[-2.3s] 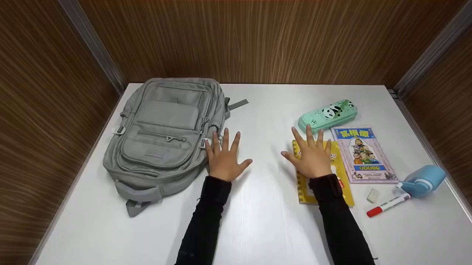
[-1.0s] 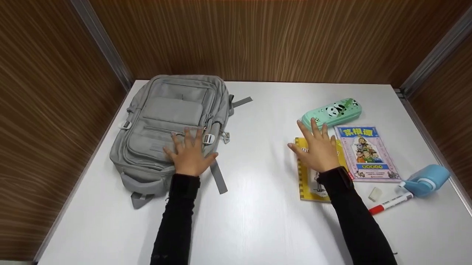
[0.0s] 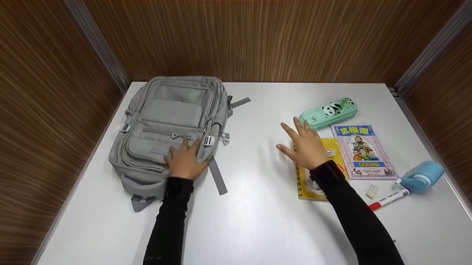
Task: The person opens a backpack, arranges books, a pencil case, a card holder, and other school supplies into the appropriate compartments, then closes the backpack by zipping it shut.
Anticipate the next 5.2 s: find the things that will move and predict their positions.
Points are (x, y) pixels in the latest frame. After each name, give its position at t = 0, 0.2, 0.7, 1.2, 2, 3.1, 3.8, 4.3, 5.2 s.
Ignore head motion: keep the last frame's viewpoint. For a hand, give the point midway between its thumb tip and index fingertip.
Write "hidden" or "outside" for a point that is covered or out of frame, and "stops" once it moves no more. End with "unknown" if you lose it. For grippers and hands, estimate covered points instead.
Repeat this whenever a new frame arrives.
gray backpack: (170, 129) (174, 130) (185, 132) (195, 132) (205, 131) (211, 131) (211, 130) (211, 130) (217, 128)
left hand: (209, 147) (211, 148) (219, 155) (227, 159) (229, 165) unknown

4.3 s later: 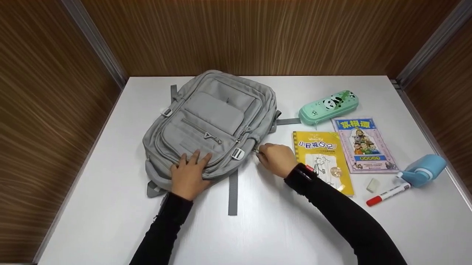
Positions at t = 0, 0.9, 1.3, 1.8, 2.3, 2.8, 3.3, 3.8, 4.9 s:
gray backpack: (210, 125) (216, 123) (217, 122) stops
left hand: (216, 166) (232, 157) (238, 155) (217, 166) (223, 163) (232, 162) (239, 163) (205, 161) (217, 169)
right hand: (265, 155) (249, 173) (255, 166) (265, 164) (261, 168) (252, 173) (242, 178) (255, 162) (266, 170)

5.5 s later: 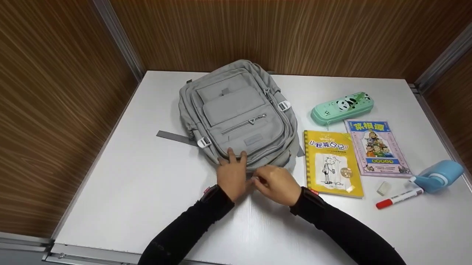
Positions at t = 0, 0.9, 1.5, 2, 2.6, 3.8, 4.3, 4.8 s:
gray backpack: (237, 116) (238, 118) (229, 116) (224, 115) (222, 117) (227, 120) stops
left hand: (253, 163) (217, 139) (221, 142) (228, 145) (203, 147) (214, 152) (216, 153) (234, 154)
right hand: (259, 176) (276, 174) (283, 168) (269, 172) (277, 165) (251, 169) (233, 169) (257, 149)

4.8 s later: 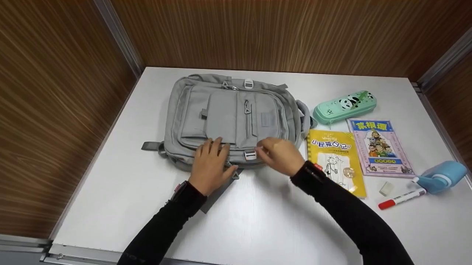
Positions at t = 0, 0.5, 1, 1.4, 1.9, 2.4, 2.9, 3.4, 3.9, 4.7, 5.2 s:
gray backpack: (232, 120) (231, 121) (226, 117) (226, 112) (223, 112) (221, 112) (222, 113) (225, 118) (229, 122) stops
left hand: (235, 154) (243, 154) (221, 147) (208, 137) (232, 138) (237, 143) (225, 142) (217, 141) (215, 142) (242, 171) (238, 157)
right hand: (259, 148) (274, 144) (261, 158) (246, 165) (273, 135) (272, 136) (265, 154) (256, 168) (253, 176) (260, 161) (274, 154)

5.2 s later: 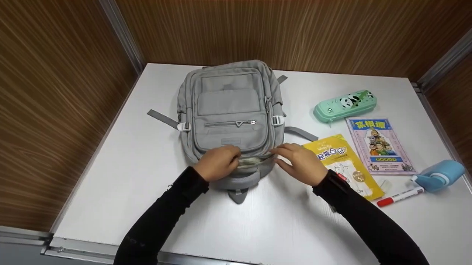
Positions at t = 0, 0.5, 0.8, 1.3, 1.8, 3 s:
left hand: (241, 158) (242, 142) (241, 128) (238, 107) (239, 91) (240, 87)
right hand: (277, 154) (339, 157) (362, 167) (361, 175) (360, 180) (361, 164)

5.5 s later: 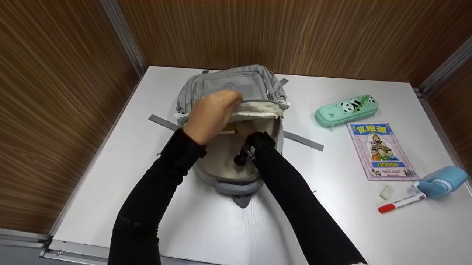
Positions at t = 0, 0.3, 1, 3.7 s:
pink illustrated book: (382, 151) (382, 151) (382, 151) (362, 144)
right hand: (234, 116) (233, 113) (269, 139) (382, 140)

